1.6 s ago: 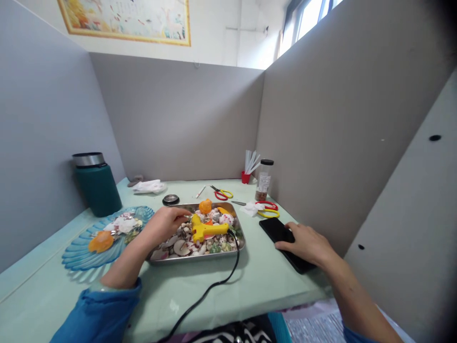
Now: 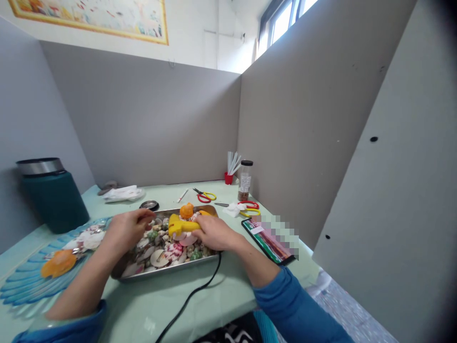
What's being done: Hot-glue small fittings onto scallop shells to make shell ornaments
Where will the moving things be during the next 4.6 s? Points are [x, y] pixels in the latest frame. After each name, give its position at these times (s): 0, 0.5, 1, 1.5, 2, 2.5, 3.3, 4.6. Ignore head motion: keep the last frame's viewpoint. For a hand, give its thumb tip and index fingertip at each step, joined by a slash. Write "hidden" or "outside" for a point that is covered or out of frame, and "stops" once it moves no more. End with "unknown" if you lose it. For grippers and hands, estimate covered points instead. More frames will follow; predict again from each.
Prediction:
yellow hot glue gun: [181, 226] [198, 198] [205, 198] [211, 193] [201, 202] [188, 214] [189, 213] [191, 212]
orange scallop shell: [186, 211] [186, 211] [186, 211] [177, 212] [164, 214] [160, 214] stops
left hand: [151, 218]/[153, 219] [163, 214]/[159, 215] [164, 222]/[170, 218] [196, 212]/[190, 208] [164, 205]/[173, 203] [165, 211]/[162, 213] [169, 211]/[168, 217] [163, 209]/[161, 216]
right hand: [193, 231]/[196, 229] [192, 213]/[195, 210] [199, 209]/[201, 205] [203, 204]/[204, 201] [192, 215]/[193, 208] [186, 226]/[188, 222] [187, 224]/[188, 220] [189, 223]/[189, 220]

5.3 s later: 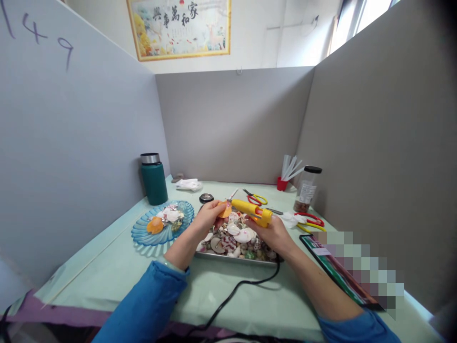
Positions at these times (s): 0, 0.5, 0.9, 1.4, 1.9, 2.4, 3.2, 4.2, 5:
yellow hot glue gun: [252, 212] [251, 213] [249, 216] [245, 233] [243, 233] [243, 233] [243, 233] [264, 192] [250, 207]
orange scallop shell: [224, 210] [220, 205] [216, 207] [218, 211] [213, 207] [224, 208] [223, 207] [216, 205] [223, 208]
left hand: [229, 204]/[226, 211] [224, 201]/[221, 207] [222, 201]/[219, 205] [222, 210]/[220, 211] [221, 203]/[218, 205] [233, 212]/[230, 208] [231, 205]/[229, 209] [222, 201]/[218, 204] [228, 205]/[227, 208]
right hand: [247, 220]/[247, 219] [248, 221]/[249, 220] [250, 226]/[250, 217] [250, 233]/[251, 228] [233, 230]/[229, 233] [234, 201]/[236, 201] [236, 205]/[234, 208] [255, 206]/[252, 201] [241, 218]/[240, 216]

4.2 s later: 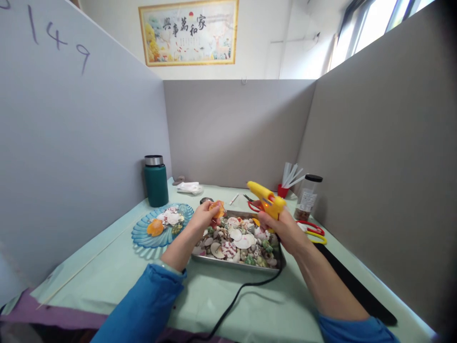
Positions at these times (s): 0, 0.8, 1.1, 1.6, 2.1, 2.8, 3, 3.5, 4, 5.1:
yellow hot glue gun: [266, 198] [252, 213] stops
orange scallop shell: [218, 210] [225, 212] [223, 211] [224, 212] [227, 214] [223, 210] [225, 212] [225, 212] [222, 210] [225, 213]
left hand: [224, 206]/[219, 208] [230, 210]/[228, 213] stops
right hand: [257, 213]/[254, 207] [243, 224]/[242, 222] stops

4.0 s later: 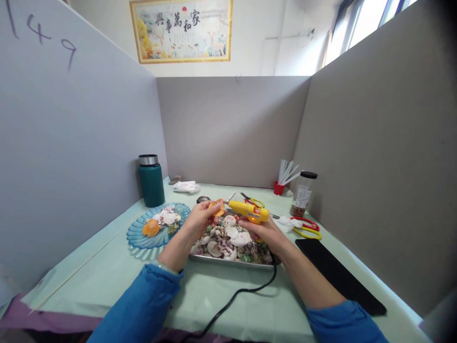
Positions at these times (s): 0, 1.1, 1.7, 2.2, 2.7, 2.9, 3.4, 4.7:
yellow hot glue gun: [249, 211] [248, 211] [250, 211] [249, 211] [249, 211] [250, 211] [250, 211] [260, 203]
orange scallop shell: [218, 209] [221, 211] [220, 211] [220, 211] [217, 210] [220, 211] [221, 211] [230, 220]
left hand: [224, 204]/[221, 210] [227, 207]/[223, 212] [225, 207]/[221, 212] [226, 207]/[222, 212] [224, 204]/[220, 210] [225, 206]/[222, 212] [227, 208]/[222, 212] [237, 216]/[239, 216]
right hand: [239, 222]/[240, 223] [238, 222]/[238, 222] [240, 222]/[240, 223] [239, 222]/[240, 223] [239, 222]/[239, 223] [240, 222]/[239, 222] [240, 220]/[240, 221] [246, 213]/[248, 210]

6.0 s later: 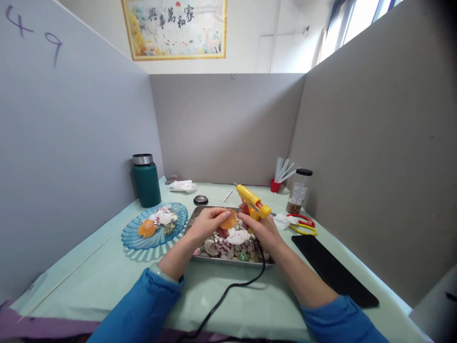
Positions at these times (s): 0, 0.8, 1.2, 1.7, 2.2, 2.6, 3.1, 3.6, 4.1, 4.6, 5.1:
yellow hot glue gun: [253, 202] [251, 203] [252, 204] [253, 203] [251, 205] [250, 205] [250, 204] [250, 204] [248, 205] [245, 208] [235, 217]
orange scallop shell: [228, 220] [228, 223] [227, 223] [225, 223] [228, 225] [225, 226] [227, 223] [228, 220] [228, 221] [220, 213] [218, 210]
left hand: [232, 213]/[236, 215] [233, 215]/[233, 215] [232, 215]/[232, 215] [232, 214]/[230, 214] [233, 216]/[231, 214] [232, 216]/[230, 218] [234, 219]/[234, 218] [234, 216]/[235, 219] [234, 214]/[235, 220] [226, 205]/[225, 210] [223, 207]/[222, 209]
right hand: [240, 214]/[241, 208] [239, 216]/[240, 209] [238, 217]/[239, 211] [239, 214]/[241, 211] [237, 216]/[238, 211] [236, 218]/[238, 212] [237, 216]/[239, 212] [237, 217]/[239, 212] [237, 217]/[238, 213] [236, 217]/[236, 217] [236, 225]/[236, 227]

